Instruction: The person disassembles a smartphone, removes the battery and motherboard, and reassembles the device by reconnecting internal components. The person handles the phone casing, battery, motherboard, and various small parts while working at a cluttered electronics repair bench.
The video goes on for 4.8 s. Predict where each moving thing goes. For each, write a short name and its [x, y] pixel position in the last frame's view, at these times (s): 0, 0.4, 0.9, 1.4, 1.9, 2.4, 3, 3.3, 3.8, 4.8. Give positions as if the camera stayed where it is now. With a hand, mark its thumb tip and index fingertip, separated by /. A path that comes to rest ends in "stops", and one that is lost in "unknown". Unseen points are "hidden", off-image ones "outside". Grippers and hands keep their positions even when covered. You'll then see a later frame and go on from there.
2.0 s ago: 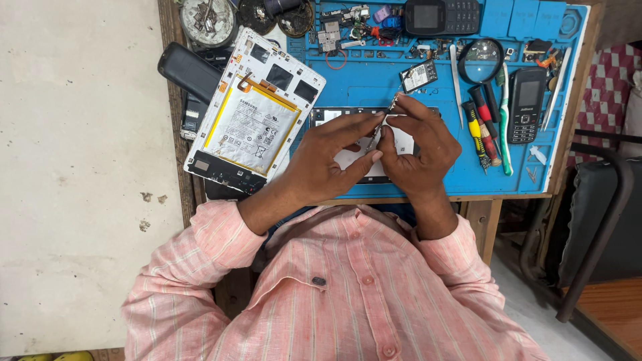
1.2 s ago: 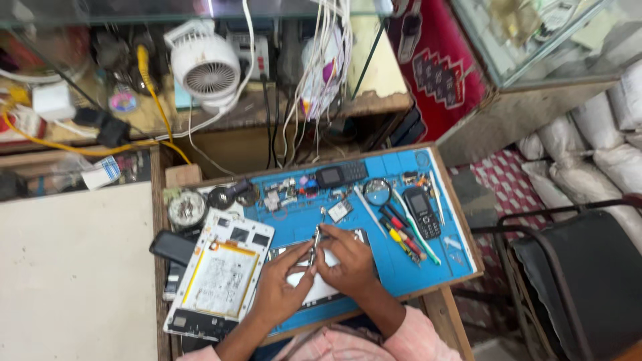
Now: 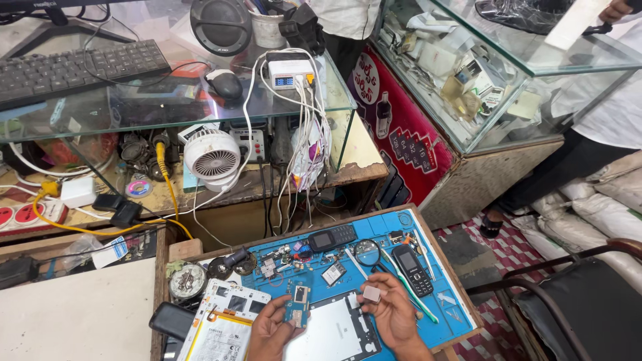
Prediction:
blue motherboard: [298, 304] [296, 306] [294, 309] [299, 312] [295, 312] [307, 312] [309, 316] [296, 323] [305, 310] [306, 303]
small square metal shield cover: [371, 294] [355, 296] [336, 308] [325, 303] [321, 316] [320, 318] [325, 311] [325, 316] [310, 305] [309, 304]
left hand: [293, 323]/[291, 298] [292, 322]/[290, 299] [293, 318]/[284, 296] [300, 322]/[291, 300] [296, 326]/[284, 295] [308, 325]/[310, 319] [311, 329]/[311, 319] [299, 337]/[282, 299] [307, 328]/[295, 297] [305, 314]/[297, 298]
right hand: [383, 292]/[372, 279] [363, 291]/[358, 288] [338, 306]/[339, 287] [328, 319]/[327, 295] [324, 329]/[323, 304] [322, 327]/[322, 307] [326, 325]/[328, 300] [324, 326]/[328, 304] [310, 318]/[313, 295] [313, 313]/[316, 289]

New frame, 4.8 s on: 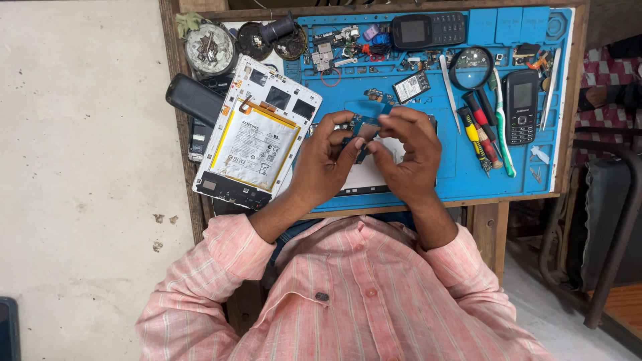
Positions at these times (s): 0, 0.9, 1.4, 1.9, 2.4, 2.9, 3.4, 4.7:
blue motherboard: [365, 128] [367, 129] [369, 132] [362, 138] [362, 138] [366, 147] [351, 146] [367, 144]
small square metal shield cover: [368, 131] [368, 134] [370, 138] [363, 143] [363, 141] [366, 151] [353, 144] hidden
left hand: [360, 142]/[353, 118] [362, 146]/[363, 127] [365, 144]/[366, 134] [358, 140]/[357, 142] [359, 140]/[357, 142] [364, 148]/[357, 148] [347, 143]/[343, 143] [366, 160]/[361, 154]
right hand: [370, 143]/[385, 116] [373, 137]/[391, 106] [375, 138]/[386, 116] [372, 144]/[379, 123] [370, 145]/[370, 137] [371, 149]/[370, 142] [363, 157]/[363, 153] [378, 142]/[381, 143]

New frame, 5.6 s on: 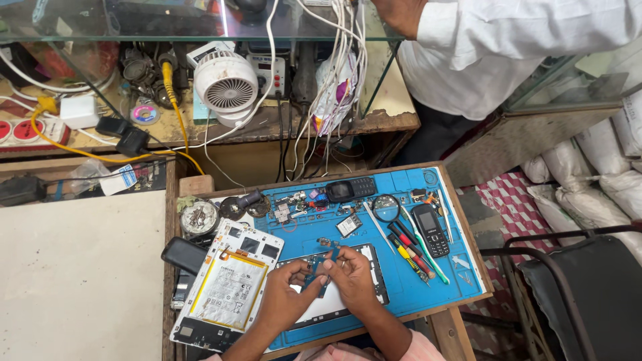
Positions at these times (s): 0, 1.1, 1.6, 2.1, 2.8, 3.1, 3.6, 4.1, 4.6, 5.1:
blue motherboard: [319, 267] [327, 257] [339, 261] [334, 256] [340, 260] [339, 258] [339, 268] [345, 234] [331, 243] [332, 243]
left hand: [324, 281]/[320, 275] [323, 265]/[319, 255] unknown
right hand: [327, 263]/[326, 262] [336, 253]/[337, 243] [333, 259]/[334, 255] [346, 256]/[343, 257] [354, 255]/[354, 253] [352, 271]/[345, 245] [341, 291]/[327, 256] [353, 253]/[360, 222] [341, 257]/[345, 226] [354, 247]/[353, 233]

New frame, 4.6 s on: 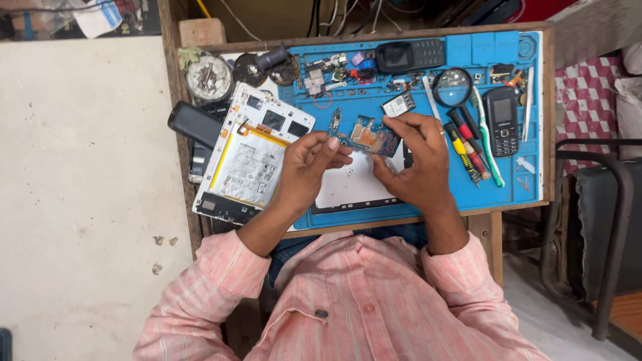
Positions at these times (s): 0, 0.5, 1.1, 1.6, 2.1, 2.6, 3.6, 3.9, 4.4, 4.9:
blue motherboard: [365, 137] [366, 136] [380, 118] [353, 123] [378, 115] [367, 122] [365, 121] [366, 116] [388, 120] [364, 113]
white tablet casing with battery: [253, 158] [253, 158] [252, 154] [261, 150] [303, 144] [338, 152] [340, 148] [342, 146] [370, 156] [363, 152]
left hand: [334, 141]/[341, 143] [336, 141]/[340, 133] [286, 178]/[223, 107] [296, 177]/[237, 108] [335, 180]/[292, 96] [364, 180]/[330, 102] [367, 176]/[327, 101] [370, 175]/[326, 98] [365, 158]/[319, 82] [331, 137]/[363, 131]
right hand: [375, 156]/[388, 118] [393, 144]/[394, 126] [393, 134]/[401, 118] [370, 139]/[376, 123] [392, 136]/[399, 123] [390, 132]/[394, 119] [387, 130]/[389, 113] [393, 132]/[411, 100] [416, 129]/[418, 103] [396, 106]/[390, 80]

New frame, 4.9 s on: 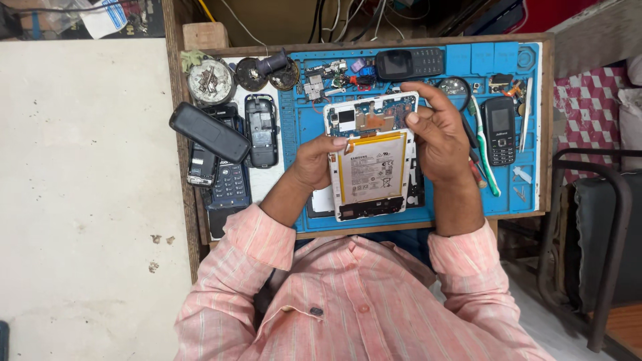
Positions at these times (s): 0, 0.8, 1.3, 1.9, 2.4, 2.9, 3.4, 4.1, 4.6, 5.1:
left hand: [340, 141]/[373, 135] [355, 119]/[372, 109] [363, 123]/[371, 118] [368, 124]/[373, 120] [370, 122]/[375, 113] [369, 118]/[375, 113] [367, 116]/[373, 116] [367, 123]/[376, 112] [365, 116]/[371, 116] [369, 120]/[375, 119]
right hand: [412, 115]/[407, 86] [411, 93]/[405, 84] [412, 92]/[405, 85] [381, 110]/[387, 93] [374, 100]/[375, 87] [374, 104]/[376, 91] [397, 104]/[402, 88] [416, 91]/[416, 87] [404, 97]/[412, 80] [375, 109]/[376, 97]

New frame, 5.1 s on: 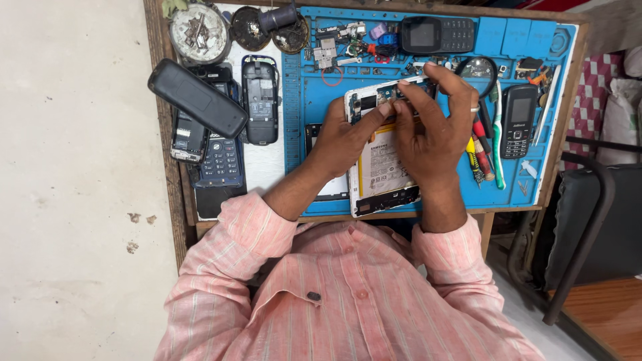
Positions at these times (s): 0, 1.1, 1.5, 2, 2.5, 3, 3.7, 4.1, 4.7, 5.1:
blue motherboard: [389, 98] [382, 84] [384, 86] [384, 89] [386, 88] [391, 89] [391, 88] [388, 90] stops
white tablet casing with battery: [386, 149] [379, 132] [381, 134] [381, 135] [381, 133] [384, 133] [383, 132] [381, 135] stops
left hand: [387, 108]/[392, 106] [369, 93]/[376, 74] [361, 95]/[381, 76] [357, 93]/[384, 72] [351, 87]/[386, 71] [352, 98]/[388, 72] [352, 108]/[387, 73] [363, 104]/[386, 75] [357, 100]/[384, 67] [352, 95]/[385, 63]
right hand: [398, 97]/[403, 85] [391, 127]/[388, 106] [394, 133]/[386, 106] [392, 125]/[389, 108] [395, 126]/[389, 108] [394, 125]/[395, 107] [400, 129]/[391, 104] [396, 126]/[388, 107] [393, 125]/[386, 113] [394, 129]/[378, 110]

